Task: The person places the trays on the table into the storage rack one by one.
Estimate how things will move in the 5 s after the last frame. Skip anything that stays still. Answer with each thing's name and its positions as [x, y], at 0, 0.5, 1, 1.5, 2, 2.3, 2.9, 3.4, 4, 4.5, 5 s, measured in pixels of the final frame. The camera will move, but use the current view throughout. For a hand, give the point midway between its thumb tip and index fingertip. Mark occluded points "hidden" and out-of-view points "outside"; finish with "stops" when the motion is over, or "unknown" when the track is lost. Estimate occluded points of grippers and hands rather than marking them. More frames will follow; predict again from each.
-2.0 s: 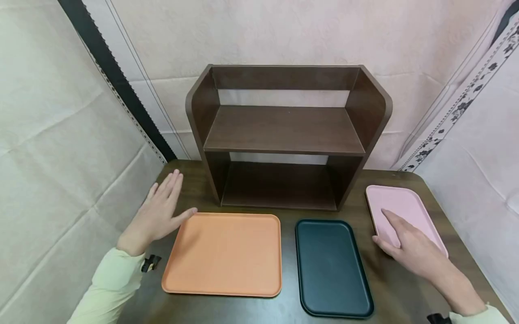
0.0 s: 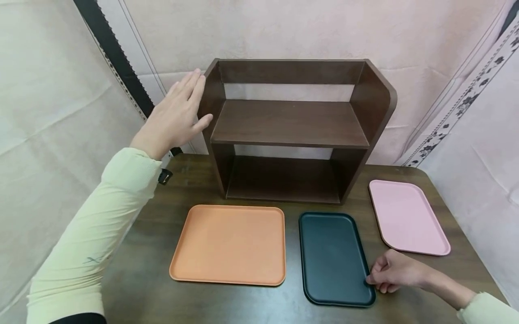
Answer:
dark green tray: [335, 258] [337, 259] [340, 258] [340, 257] [333, 251] [325, 250] [314, 242] [307, 232] [294, 221] [287, 203] [278, 176]
right hand: [371, 282] [376, 284] [380, 279] [379, 276] [373, 272] [367, 269] [356, 260] [346, 249] [335, 237] [330, 220] [323, 194]

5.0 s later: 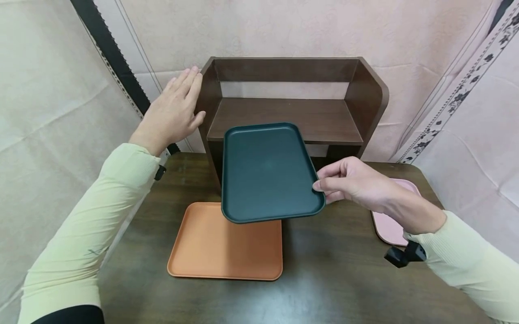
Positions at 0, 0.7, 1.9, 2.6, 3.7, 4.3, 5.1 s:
dark green tray: [269, 173] [255, 136] [244, 116] stops
right hand: [313, 190] [289, 148] [269, 126] [269, 127] [284, 129] [331, 147] [405, 188]

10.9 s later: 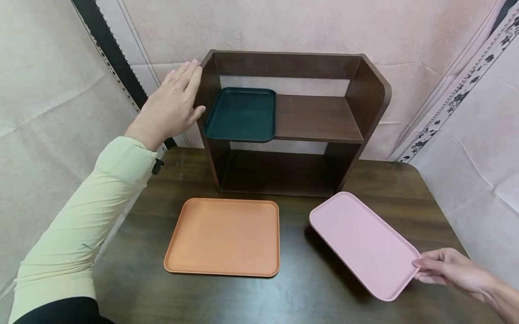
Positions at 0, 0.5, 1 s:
pink tray: [365, 245] [346, 237] hidden
right hand: [414, 267] [396, 254] unknown

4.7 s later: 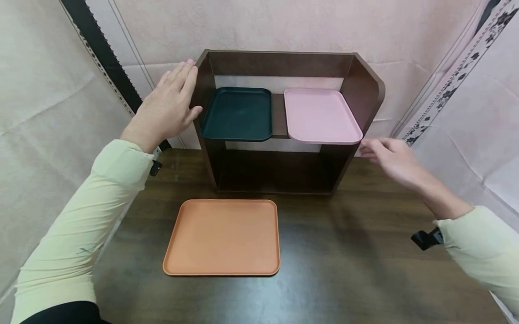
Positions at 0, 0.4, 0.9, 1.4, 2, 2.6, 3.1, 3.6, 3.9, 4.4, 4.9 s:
right hand: [359, 140] [381, 104] [365, 90] stops

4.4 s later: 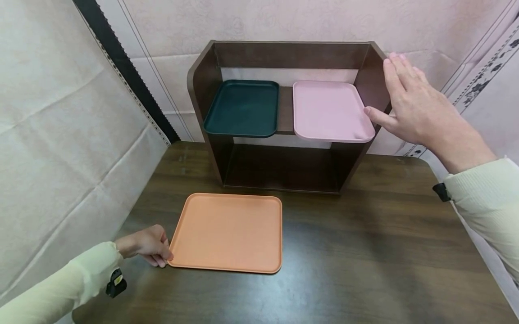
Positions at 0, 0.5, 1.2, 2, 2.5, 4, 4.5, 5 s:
orange tray: [228, 232] [230, 232] [235, 233] [258, 234] [270, 220] [281, 181] stops
left hand: [167, 260] [171, 258] [178, 252] [200, 244] [214, 231] [234, 195] stops

